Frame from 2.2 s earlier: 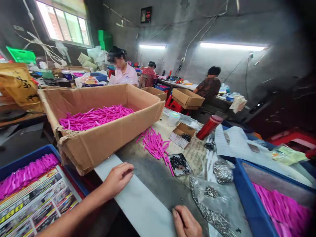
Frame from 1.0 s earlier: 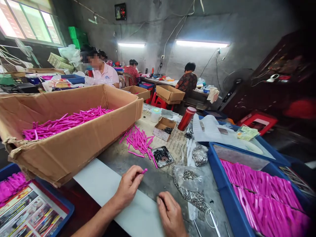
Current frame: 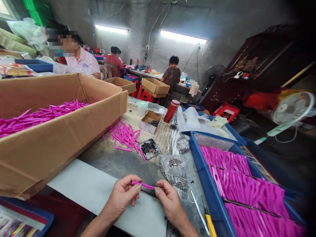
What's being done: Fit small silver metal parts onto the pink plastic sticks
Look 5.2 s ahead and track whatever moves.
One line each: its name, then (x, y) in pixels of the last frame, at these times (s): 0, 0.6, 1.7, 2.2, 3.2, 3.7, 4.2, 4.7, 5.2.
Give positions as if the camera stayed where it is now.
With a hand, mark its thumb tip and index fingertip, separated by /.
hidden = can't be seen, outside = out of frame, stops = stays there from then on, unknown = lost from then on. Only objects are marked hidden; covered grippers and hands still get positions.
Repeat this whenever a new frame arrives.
pink plastic stick: (143, 185) (150, 188) (145, 171) (144, 171) (139, 172) (139, 172) (140, 176) (142, 176) (145, 177)
small black insert: hidden hidden hidden hidden (144, 167) hidden hidden hidden (149, 174)
left hand: (142, 186)/(142, 184) (146, 187)/(148, 196) (142, 174)/(146, 176) (141, 173)/(145, 176) (141, 174)/(143, 178) (143, 177)/(139, 183) (144, 181)/(138, 187) (146, 180)/(141, 187) (147, 180)/(145, 190)
right hand: (156, 188)/(155, 192) (155, 187)/(154, 192) (152, 150)/(152, 151) (152, 150)/(151, 152) (144, 169)/(145, 173) (149, 177)/(145, 179) (148, 182)/(147, 187) (150, 180)/(151, 185) (151, 178)/(149, 181)

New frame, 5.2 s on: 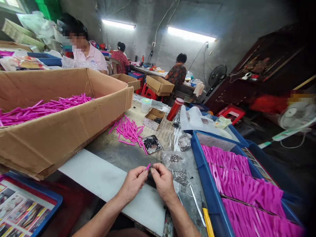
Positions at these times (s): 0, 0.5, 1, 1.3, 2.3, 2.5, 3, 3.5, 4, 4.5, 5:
left hand: (149, 171)/(147, 179) (150, 173)/(152, 174) (151, 173)/(154, 174) (152, 174)/(154, 175) (152, 174)/(149, 182) (152, 173)/(149, 181) (152, 171)/(151, 176) (152, 172)/(150, 179) stops
right hand: (152, 169)/(151, 172) (152, 169)/(151, 171) (152, 169)/(150, 171) (152, 169)/(149, 171) (152, 168)/(150, 171) (152, 170)/(150, 172) (171, 165)/(167, 164) (174, 158)/(171, 160) (174, 156)/(172, 159) (166, 174)/(163, 176) (166, 177)/(162, 178)

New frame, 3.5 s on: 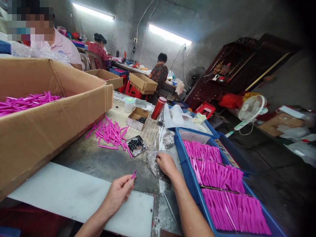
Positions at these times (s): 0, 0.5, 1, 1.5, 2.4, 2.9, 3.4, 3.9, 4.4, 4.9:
left hand: (137, 179)/(135, 186) (136, 179)/(135, 186) (135, 179)/(137, 184) (135, 180)/(136, 186) (135, 182)/(137, 187) (134, 183)/(136, 172) (135, 185)/(139, 174) stops
right hand: (159, 158)/(157, 161) (159, 157)/(157, 160) (152, 176)/(149, 180) (152, 180)/(148, 181) (150, 180)/(149, 182) (146, 177)/(146, 181) (141, 177)/(142, 180) (142, 175)/(140, 180) (140, 175)/(139, 178) unknown

